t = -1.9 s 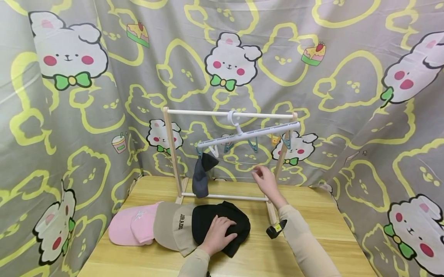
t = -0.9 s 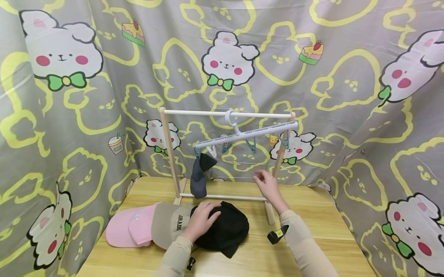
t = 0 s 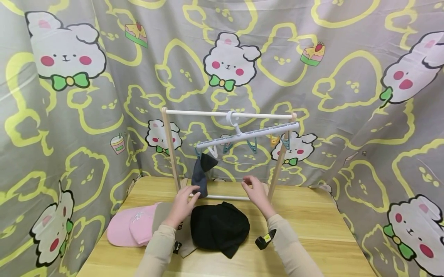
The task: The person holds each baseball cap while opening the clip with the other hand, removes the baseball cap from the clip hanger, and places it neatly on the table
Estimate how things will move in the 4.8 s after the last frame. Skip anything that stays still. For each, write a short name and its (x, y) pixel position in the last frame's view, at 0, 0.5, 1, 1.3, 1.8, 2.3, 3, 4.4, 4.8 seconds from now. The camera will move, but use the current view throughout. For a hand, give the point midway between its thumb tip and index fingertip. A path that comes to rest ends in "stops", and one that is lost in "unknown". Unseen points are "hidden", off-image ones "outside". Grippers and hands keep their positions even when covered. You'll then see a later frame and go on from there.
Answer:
left hand: (199, 192) (193, 180) (193, 168) (191, 163) (191, 156) (192, 151) stops
right hand: (243, 182) (237, 183) (230, 184) (226, 185) (218, 187) (213, 189) (210, 189) (206, 187) (205, 185)

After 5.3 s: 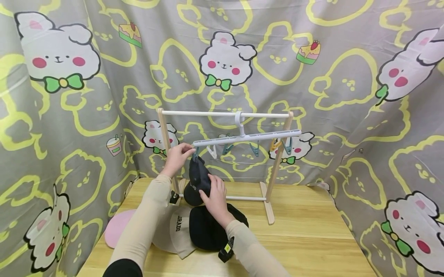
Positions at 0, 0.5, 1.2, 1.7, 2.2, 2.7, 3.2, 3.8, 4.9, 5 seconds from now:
navy baseball cap: (198, 181) (198, 181) (202, 184) (206, 185) (207, 185) (207, 186) stops
right hand: (204, 183) (205, 182) (215, 181) (219, 181) stops

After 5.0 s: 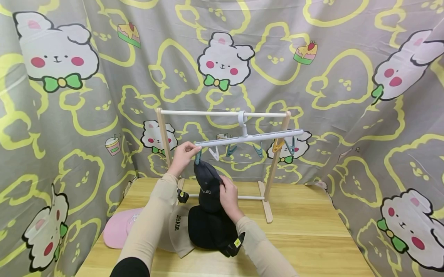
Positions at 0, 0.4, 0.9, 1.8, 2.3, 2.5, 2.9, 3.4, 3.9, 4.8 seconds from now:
navy baseball cap: (209, 187) (209, 187) (209, 187) (211, 188) (212, 188) (212, 188) (213, 188) (218, 187) stops
left hand: (199, 149) (199, 149) (198, 149) (198, 148) (197, 148) (197, 148) (196, 147) (197, 147) (195, 146) (191, 144)
right hand: (219, 180) (218, 180) (220, 181) (221, 179) (222, 178) (222, 179) (224, 180) stops

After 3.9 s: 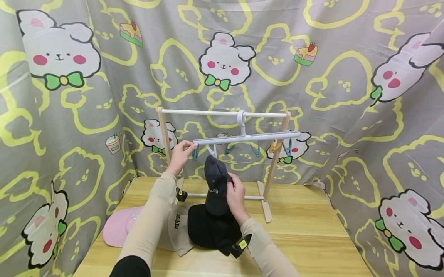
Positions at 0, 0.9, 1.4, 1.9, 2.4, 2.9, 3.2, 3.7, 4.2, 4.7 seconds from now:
navy baseball cap: (216, 186) (216, 186) (217, 186) (219, 186) (220, 186) (221, 187) (222, 187) (224, 189) (228, 192) (232, 195)
left hand: (196, 146) (192, 143) (190, 142) (189, 142) (189, 143) (189, 143) (189, 144) (188, 147) (186, 151) (185, 156)
right hand: (227, 177) (227, 176) (227, 176) (230, 177) (231, 178) (232, 179) (233, 180) (236, 182) (240, 186) (244, 189)

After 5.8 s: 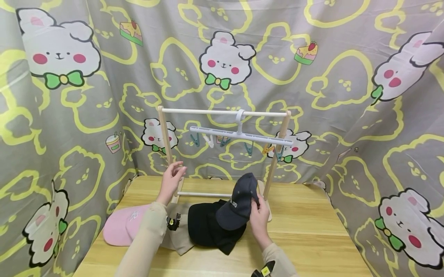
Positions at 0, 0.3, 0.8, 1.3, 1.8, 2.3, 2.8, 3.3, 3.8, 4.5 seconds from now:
navy baseball cap: (239, 202) (240, 204) (243, 207) (245, 210) (247, 214) (248, 216) (249, 218) (251, 219) stops
left hand: (183, 165) (182, 168) (179, 173) (178, 177) (179, 181) (180, 185) (178, 188) (177, 192) (173, 195) (170, 196)
right hand: (253, 198) (255, 199) (258, 204) (262, 209) (264, 216) (266, 219) (268, 222) (269, 224) (271, 226) (274, 229)

